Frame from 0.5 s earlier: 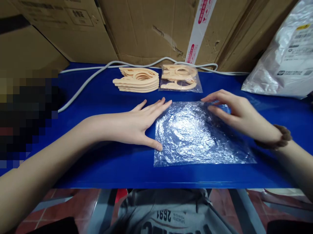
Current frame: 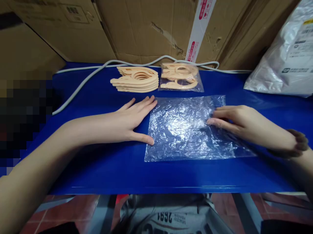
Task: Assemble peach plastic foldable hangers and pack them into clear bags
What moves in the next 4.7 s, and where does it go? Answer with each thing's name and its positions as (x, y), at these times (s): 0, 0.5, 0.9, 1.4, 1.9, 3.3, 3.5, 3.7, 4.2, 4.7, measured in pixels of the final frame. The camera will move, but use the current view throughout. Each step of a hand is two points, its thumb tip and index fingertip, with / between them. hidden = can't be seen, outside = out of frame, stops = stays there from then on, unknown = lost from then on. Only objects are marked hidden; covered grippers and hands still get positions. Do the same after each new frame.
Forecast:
clear plastic bag: (193, 128) (191, 129) (190, 130) (191, 130) (192, 130) (184, 130) (181, 131) stops
left hand: (154, 141)/(158, 100) (150, 153)/(156, 101) (147, 155)/(156, 99) (151, 157)/(159, 99) (152, 155)/(158, 100) (141, 117)/(145, 72) (135, 92)/(134, 52) (132, 93)/(134, 59) (132, 92)/(137, 64) (130, 89)/(131, 58)
right hand: (208, 122)/(217, 127) (199, 151)/(181, 123) (200, 151)/(189, 109) (185, 161)/(168, 126) (185, 159)/(168, 124) (213, 134)/(199, 117) (210, 134)/(197, 119) stops

